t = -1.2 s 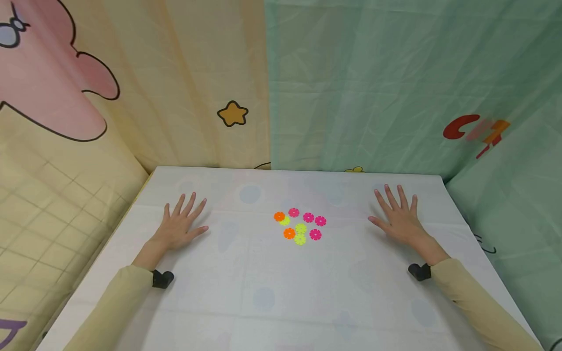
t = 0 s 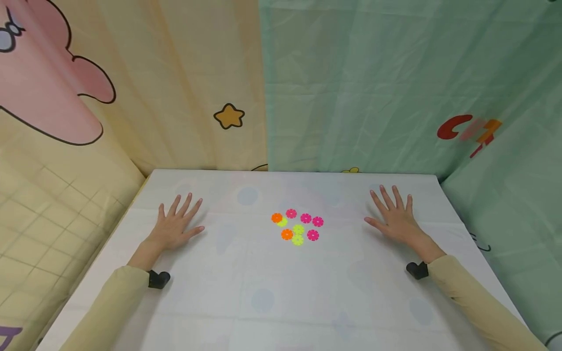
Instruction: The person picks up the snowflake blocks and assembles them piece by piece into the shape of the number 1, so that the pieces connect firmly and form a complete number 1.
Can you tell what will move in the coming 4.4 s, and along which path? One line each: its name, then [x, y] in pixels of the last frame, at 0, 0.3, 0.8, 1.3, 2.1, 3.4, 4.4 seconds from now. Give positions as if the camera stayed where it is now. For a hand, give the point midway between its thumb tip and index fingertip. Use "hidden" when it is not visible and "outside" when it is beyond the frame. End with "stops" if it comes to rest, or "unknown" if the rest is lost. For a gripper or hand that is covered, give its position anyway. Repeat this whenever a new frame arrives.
right hand: [368, 206] [367, 206] [365, 201] [364, 204] [338, 220] [314, 234] [311, 236]

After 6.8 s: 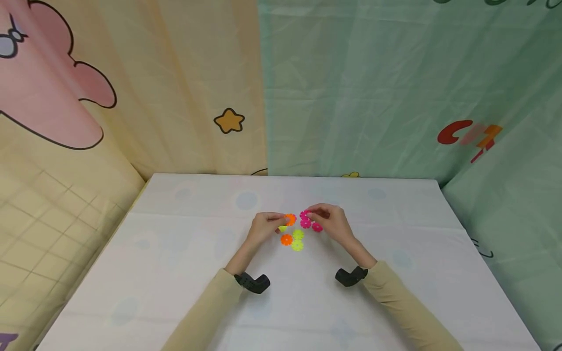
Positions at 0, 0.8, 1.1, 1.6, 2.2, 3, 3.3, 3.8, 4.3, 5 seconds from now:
pink snowflake block: [305, 215] [302, 211] [301, 211] [302, 214] [301, 215] [298, 215] [295, 216] [288, 216] stops
left hand: [285, 219] [288, 215] [290, 215] [291, 217] [293, 219] [297, 220] [296, 220] [291, 220] stops
right hand: [305, 214] [303, 211] [304, 211] [303, 214] [303, 213] [301, 212] [301, 213] [309, 209] [317, 216] [316, 224]

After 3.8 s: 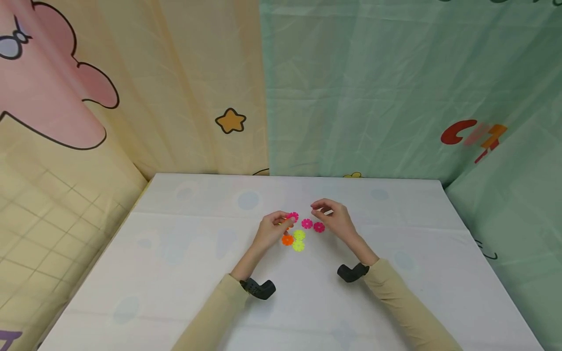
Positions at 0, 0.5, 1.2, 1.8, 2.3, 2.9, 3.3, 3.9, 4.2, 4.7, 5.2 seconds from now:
pink snowflake block: [319, 227] [319, 227] [319, 227] [320, 226] [320, 221] [316, 212] [312, 210] [306, 213] [305, 214] [302, 218] [301, 218]
right hand: [310, 210] [318, 216] [318, 225] [319, 225] [320, 221] [316, 211] [312, 208] [307, 211] [306, 211] [304, 215] [302, 217]

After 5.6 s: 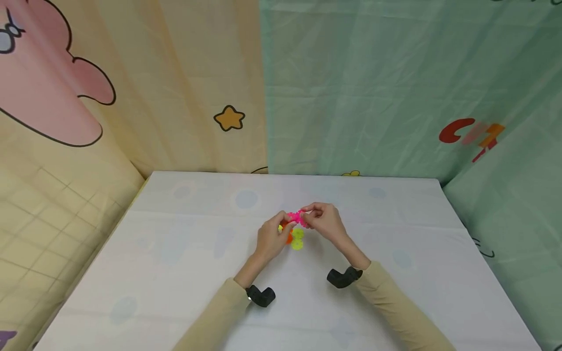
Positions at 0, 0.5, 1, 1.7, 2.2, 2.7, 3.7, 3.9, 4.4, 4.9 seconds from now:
orange snowflake block: [284, 224] [284, 227] [281, 226] [273, 225] [268, 224] [268, 225] [266, 226] [267, 226] hidden hidden
pink snowflake block: [292, 219] [292, 220] [289, 219] [274, 215] [273, 215] [271, 218] [272, 221] [272, 221] [272, 222] hidden
pink snowflake block: [299, 216] [299, 217] [297, 215] [281, 210] [280, 210] [279, 214] stops
pink snowflake block: [306, 222] [306, 222] [306, 222] [306, 222] [306, 222] [306, 222] [307, 223] [308, 220] [308, 212] [301, 209]
left hand: [292, 226] [292, 222] [291, 219] [280, 214] [279, 213] [278, 216] [279, 219] stops

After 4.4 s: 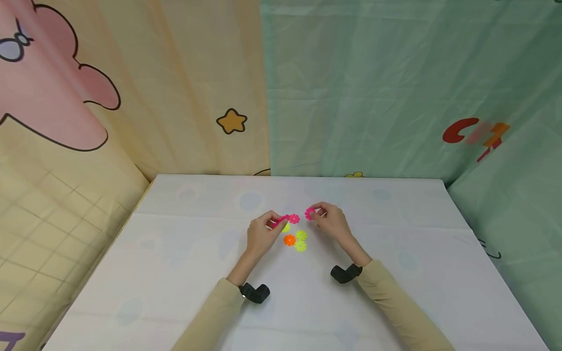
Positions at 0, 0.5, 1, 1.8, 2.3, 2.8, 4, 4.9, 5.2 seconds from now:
pink snowflake block: [310, 214] [304, 211] [299, 210] [298, 211] [299, 210] [299, 212] [296, 212] [282, 209] [281, 209]
right hand: [309, 213] [302, 208] [299, 208] [297, 208] [298, 208] [298, 209] [302, 208] [304, 226] [302, 235]

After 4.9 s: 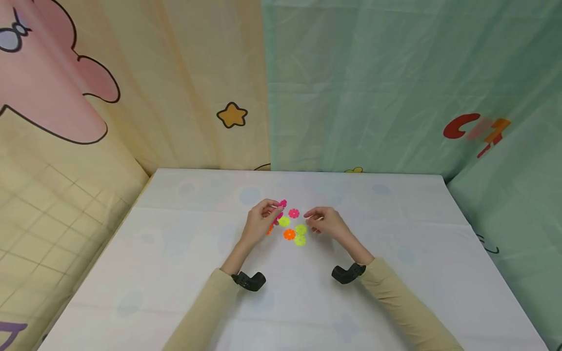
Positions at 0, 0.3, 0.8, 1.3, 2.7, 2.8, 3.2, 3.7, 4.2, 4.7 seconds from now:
yellow snowflake block: [300, 240] [300, 240] [300, 240] [298, 241] [307, 244] [307, 244] [307, 241] [305, 220] [308, 205] [307, 200]
right hand: [305, 221] [302, 230] [300, 239] [298, 242] [306, 248] [306, 248] [305, 239] [303, 220] [306, 203] [306, 197]

